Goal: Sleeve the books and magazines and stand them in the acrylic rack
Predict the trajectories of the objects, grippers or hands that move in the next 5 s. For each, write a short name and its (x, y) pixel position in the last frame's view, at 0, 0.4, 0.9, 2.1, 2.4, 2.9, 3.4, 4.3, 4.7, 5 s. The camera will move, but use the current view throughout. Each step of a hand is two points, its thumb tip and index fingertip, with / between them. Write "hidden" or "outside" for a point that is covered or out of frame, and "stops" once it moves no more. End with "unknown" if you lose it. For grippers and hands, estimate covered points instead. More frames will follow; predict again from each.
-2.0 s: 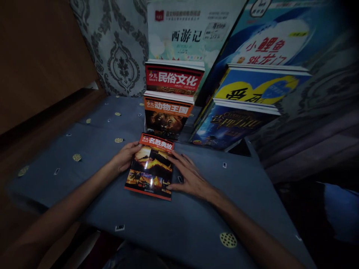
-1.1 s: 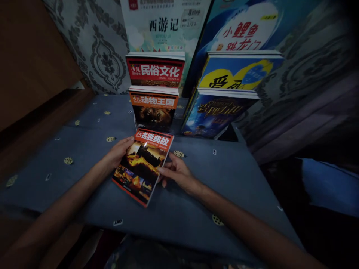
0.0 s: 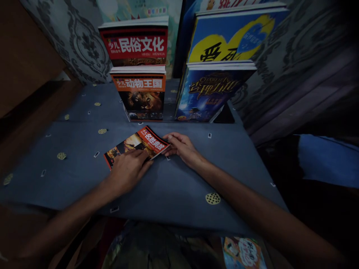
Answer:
red book titled 名胜典故: (136, 149) (136, 150) (137, 150) (137, 131) (135, 143) (130, 137) (134, 109) (143, 91) (142, 93) (141, 90)
left hand: (152, 161)/(150, 160) (150, 157)/(149, 161) (147, 156)/(147, 156) (105, 109)/(123, 115) (103, 127)/(121, 134) (118, 140)/(120, 126) (117, 106)/(114, 90) (124, 94)/(122, 80) (123, 99)/(126, 89) (126, 96)/(113, 73)
right hand: (163, 135)/(163, 139) (164, 134)/(164, 139) (158, 146)/(162, 139) (151, 127)/(150, 119) (152, 154)/(148, 153) (151, 145)/(145, 142) (157, 110)/(150, 101) (157, 94)/(155, 90) (156, 96)/(154, 93) (161, 91)/(162, 69)

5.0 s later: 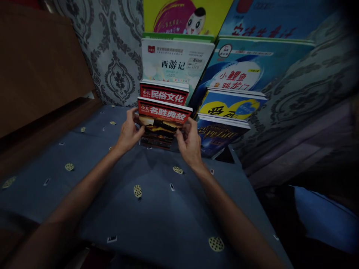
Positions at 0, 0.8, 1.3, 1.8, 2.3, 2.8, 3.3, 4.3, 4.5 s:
left hand: (147, 125)/(141, 108) (146, 122)/(141, 99) (142, 120)/(141, 102) (140, 119)/(142, 102) (136, 120)/(142, 102) (138, 118)/(143, 102) (139, 119)/(144, 104) (134, 120)/(143, 104) (136, 119)/(140, 101)
right hand: (177, 130)/(181, 115) (179, 131)/(187, 106) (178, 134)/(180, 112) (181, 129)/(180, 113) (177, 133)/(175, 134) (173, 135)/(172, 137) (173, 136)/(172, 140) (177, 117)/(175, 110) (178, 117)/(173, 111)

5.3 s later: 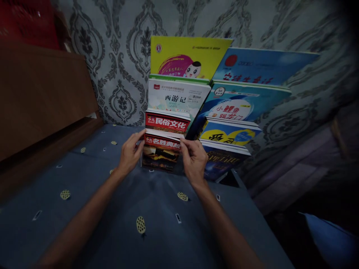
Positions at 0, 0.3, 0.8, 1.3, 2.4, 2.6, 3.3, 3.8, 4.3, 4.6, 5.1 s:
left hand: (144, 141)/(147, 130) (145, 138)/(146, 129) (145, 138)/(148, 128) (145, 139)/(149, 130) (145, 139)/(148, 137) (146, 139)/(148, 137) (146, 140)/(147, 133) (147, 141)/(145, 129) (146, 142)/(142, 126) (137, 140)/(139, 125) (139, 142)/(144, 134)
right hand: (183, 143)/(178, 141) (182, 142)/(179, 139) (182, 141)/(178, 139) (177, 147)/(175, 141) (177, 147)/(179, 139) (176, 147)/(179, 138) (177, 148)/(181, 135) (182, 146)/(186, 133) (182, 147)/(186, 132) (182, 148)/(183, 134) (178, 147)/(182, 137)

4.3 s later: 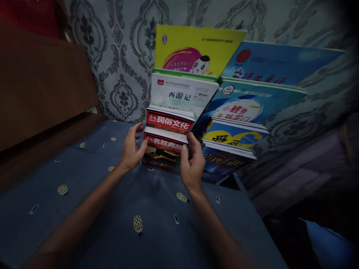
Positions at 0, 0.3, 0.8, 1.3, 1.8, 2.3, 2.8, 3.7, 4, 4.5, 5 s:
black smartphone: (231, 182) (231, 182) (231, 182) (231, 182) (231, 182) (231, 182) (231, 182) (231, 182) (231, 182) (231, 182) (229, 170)
left hand: (147, 140)/(143, 124) (137, 138)/(140, 122) (139, 140)/(144, 131) (141, 139)/(146, 135) (134, 137)/(142, 132) (138, 146)/(147, 144) (137, 142)/(146, 140) (174, 146)/(173, 133) (175, 145)/(173, 133) (182, 172)/(198, 165) (186, 214)/(196, 213)
right hand: (184, 147)/(189, 131) (184, 148)/(186, 133) (180, 146)/(184, 137) (182, 142)/(180, 134) (181, 146)/(177, 138) (169, 159)/(172, 153) (168, 163)/(175, 153) (191, 207)/(191, 184) (191, 207)/(190, 184) (220, 200)/(213, 200) (223, 175)/(232, 169)

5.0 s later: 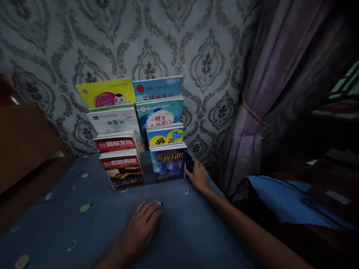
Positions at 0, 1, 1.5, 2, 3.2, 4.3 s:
black smartphone: (190, 162) (185, 191) (181, 220) (128, 257) (143, 223) (144, 226)
left hand: (153, 217)/(163, 212) (149, 220)/(158, 214) (147, 220)/(154, 211) (103, 252)/(122, 233) (143, 207)/(141, 204) unknown

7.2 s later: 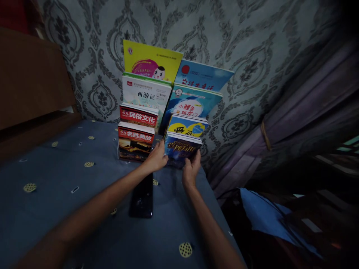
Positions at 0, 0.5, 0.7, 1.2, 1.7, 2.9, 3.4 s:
right hand: (186, 159)/(197, 146) (185, 160)/(196, 146) (186, 159)/(196, 145) (202, 137)/(200, 131) (186, 174)/(186, 167) (200, 162)/(197, 156) (172, 185)/(168, 181)

